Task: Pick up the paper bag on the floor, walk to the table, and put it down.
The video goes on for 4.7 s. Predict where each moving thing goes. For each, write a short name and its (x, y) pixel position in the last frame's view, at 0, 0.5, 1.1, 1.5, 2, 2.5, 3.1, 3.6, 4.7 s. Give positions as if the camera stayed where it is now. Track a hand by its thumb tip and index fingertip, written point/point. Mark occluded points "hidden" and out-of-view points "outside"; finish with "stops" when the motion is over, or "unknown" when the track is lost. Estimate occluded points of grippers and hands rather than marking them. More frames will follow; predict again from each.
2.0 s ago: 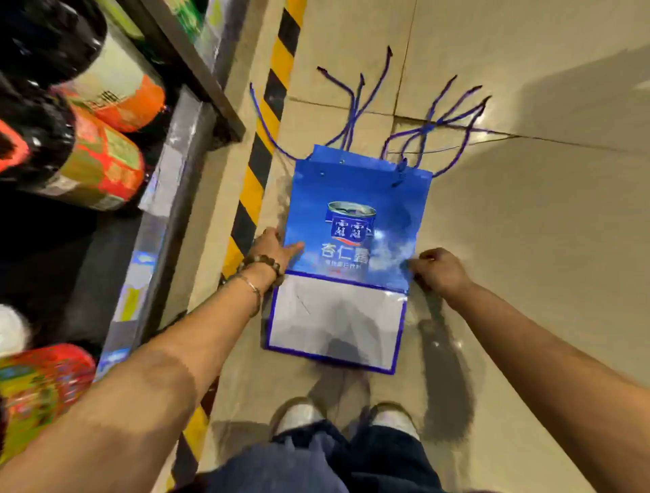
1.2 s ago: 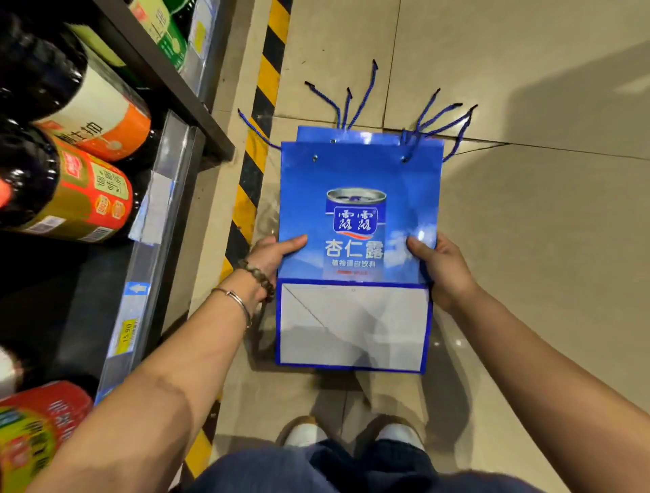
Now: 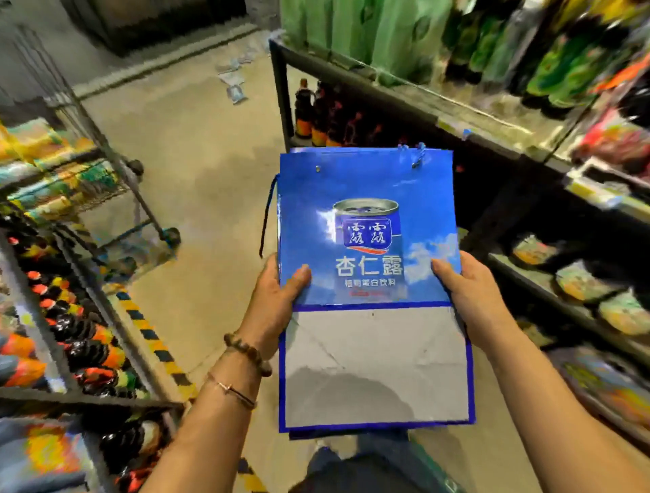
stack of blue paper bags: (372, 287) outside hidden hidden hidden hidden hidden hidden hidden
blue paper bag with rope handles: (372, 287) outside hidden hidden hidden hidden hidden hidden hidden
left hand: (307, 268)/(304, 252) outside outside unknown
right hand: (431, 256)/(424, 255) outside unknown

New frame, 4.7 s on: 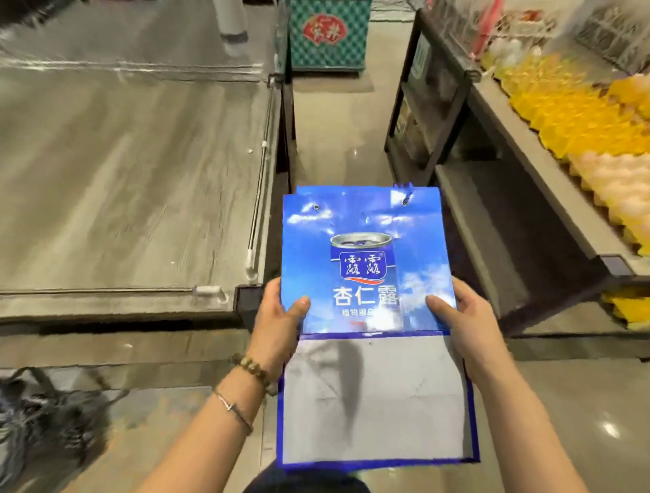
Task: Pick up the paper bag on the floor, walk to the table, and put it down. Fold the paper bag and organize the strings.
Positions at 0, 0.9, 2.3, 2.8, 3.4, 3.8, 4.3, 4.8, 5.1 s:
stack of blue paper bags: (370, 320) (229, 149) (190, 170) (187, 163) (183, 155) (182, 158) (181, 150) (184, 169) (171, 175)
blue paper bag with rope handles: (370, 320) (229, 151) (189, 172) (181, 163) (177, 155) (176, 156) (175, 148) (170, 166) (158, 170)
left hand: (307, 297)/(299, 276) (178, 166)/(164, 154) (160, 190)/(146, 186) (156, 179)/(129, 179) (215, 163)/(206, 164) (193, 184)/(176, 169) (179, 188)/(165, 180) (159, 203)/(156, 180) (134, 207)/(140, 179)
right hand: (426, 299)/(419, 280) (245, 117)/(232, 104) (182, 141)/(179, 142) (189, 139)/(185, 138) (205, 149)/(194, 152) (216, 139)/(194, 122) (214, 131)/(215, 138) (208, 145)/(197, 152) (209, 157)/(185, 160)

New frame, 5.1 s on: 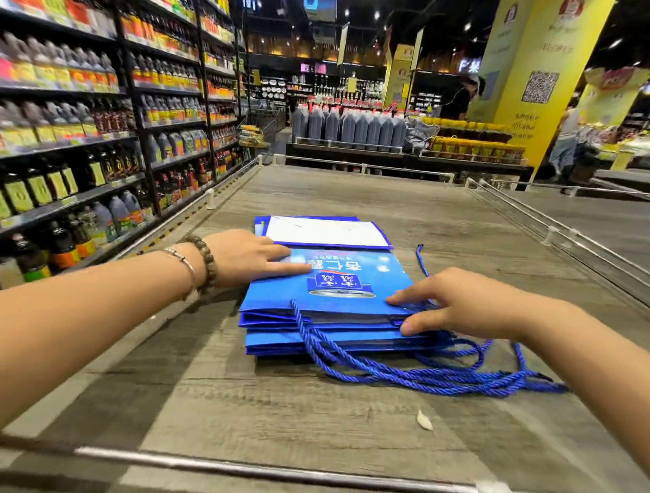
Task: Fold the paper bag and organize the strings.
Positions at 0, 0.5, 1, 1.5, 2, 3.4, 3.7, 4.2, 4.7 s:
stack of blue paper bags: (330, 285) (400, 349) stops
blue paper bag with rope handles: (330, 266) (346, 275) (353, 282) (348, 278) (364, 279) (340, 270) (346, 270) (352, 269) (344, 266)
left hand: (273, 264)/(319, 258) (314, 329)/(343, 306) (336, 249)/(346, 252) (332, 244)/(347, 241) (417, 288)/(405, 302) (413, 307)/(417, 298) (413, 309)/(419, 300) (399, 311)/(401, 303) (396, 282)/(412, 287)
right hand: (393, 332)/(375, 299) (399, 300)/(408, 318) (389, 291)/(390, 307) (370, 293)/(379, 301) (413, 226)/(411, 238) (420, 296)/(419, 290) (423, 295)/(421, 291) (423, 302)/(420, 299) (428, 276)/(410, 272)

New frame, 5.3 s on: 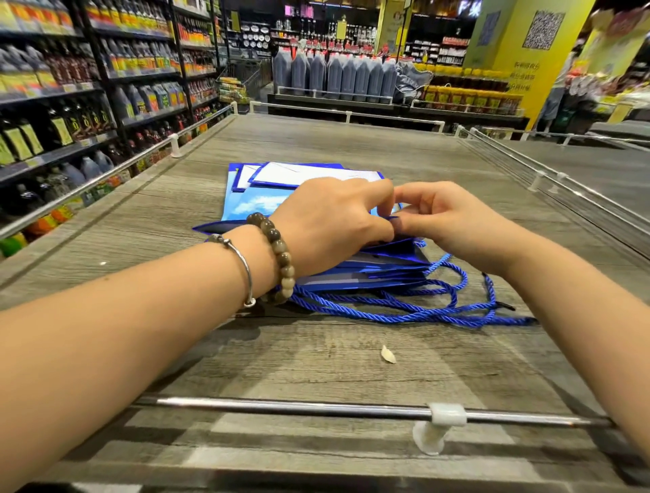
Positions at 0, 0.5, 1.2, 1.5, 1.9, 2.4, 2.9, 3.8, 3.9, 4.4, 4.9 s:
blue paper bag with rope handles: (310, 203) (309, 205) (294, 206) (301, 202) (313, 202) (320, 198) (315, 190) (320, 112) (316, 148) (324, 197) (329, 202)
left hand: (378, 233)/(376, 235) (373, 228)/(377, 229) (365, 223)/(355, 234) (377, 231)/(354, 237) (373, 244)/(363, 240) (356, 240)/(360, 212) (363, 214)/(338, 216) (252, 70)/(264, 94) (249, 129)/(252, 153) (344, 280)/(363, 280) (329, 183)/(332, 184)
right hand: (383, 228)/(361, 212) (373, 235)/(358, 226) (386, 217)/(364, 216) (386, 210)/(374, 206) (365, 228)/(373, 244) (381, 203)/(390, 223) (403, 195)/(411, 215) (362, 194)/(363, 197) (377, 198)/(376, 197) (385, 220)/(394, 226) (373, 276)/(376, 298)

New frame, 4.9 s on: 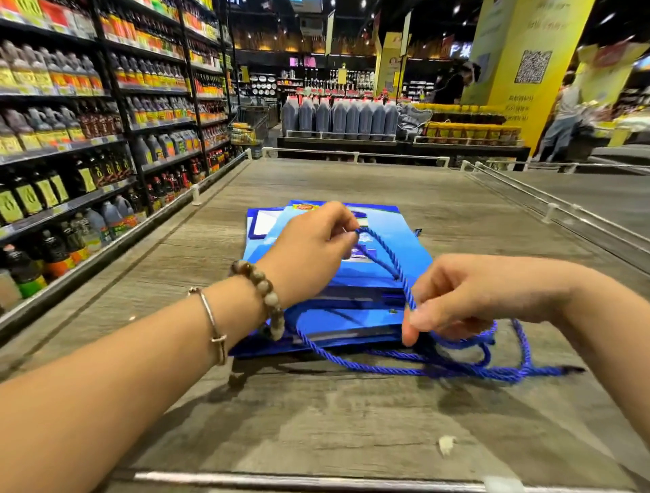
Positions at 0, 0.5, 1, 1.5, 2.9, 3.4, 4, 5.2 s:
blue paper bag with rope handles: (355, 254) (352, 257) (349, 260) (332, 265) (334, 245) (346, 238) (352, 242) (349, 264)
left hand: (352, 232)/(357, 235) (351, 220)/(348, 257) (346, 248)/(332, 262) (321, 221)/(320, 235) (297, 259)/(297, 264) (297, 258)/(296, 254) (308, 258)/(294, 274) (299, 254)/(283, 274)
right hand: (409, 333)/(411, 352) (365, 173)/(362, 189) (350, 195)/(348, 207) (306, 256)/(304, 249) (319, 261)/(308, 271) (321, 261)/(311, 265) (310, 239)/(325, 269) (332, 231)/(340, 251)

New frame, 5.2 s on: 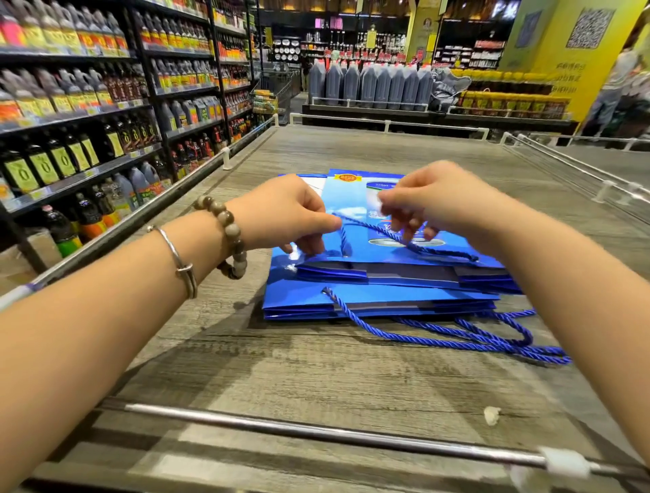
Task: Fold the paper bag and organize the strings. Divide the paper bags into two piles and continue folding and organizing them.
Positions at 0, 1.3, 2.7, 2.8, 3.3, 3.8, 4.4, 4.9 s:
blue paper bag with rope handles: (391, 232) outside outside outside outside stops
left hand: (338, 219)/(322, 239) (607, 251)/(585, 266) outside outside (412, 262)/(419, 263) (388, 269)/(395, 282) (336, 179)/(343, 195) (334, 207)/(338, 220)
right hand: (375, 197)/(383, 218) outside outside outside (468, 297)/(480, 303) (406, 320)/(403, 326) (487, 254)/(521, 266) (463, 228)/(460, 208)

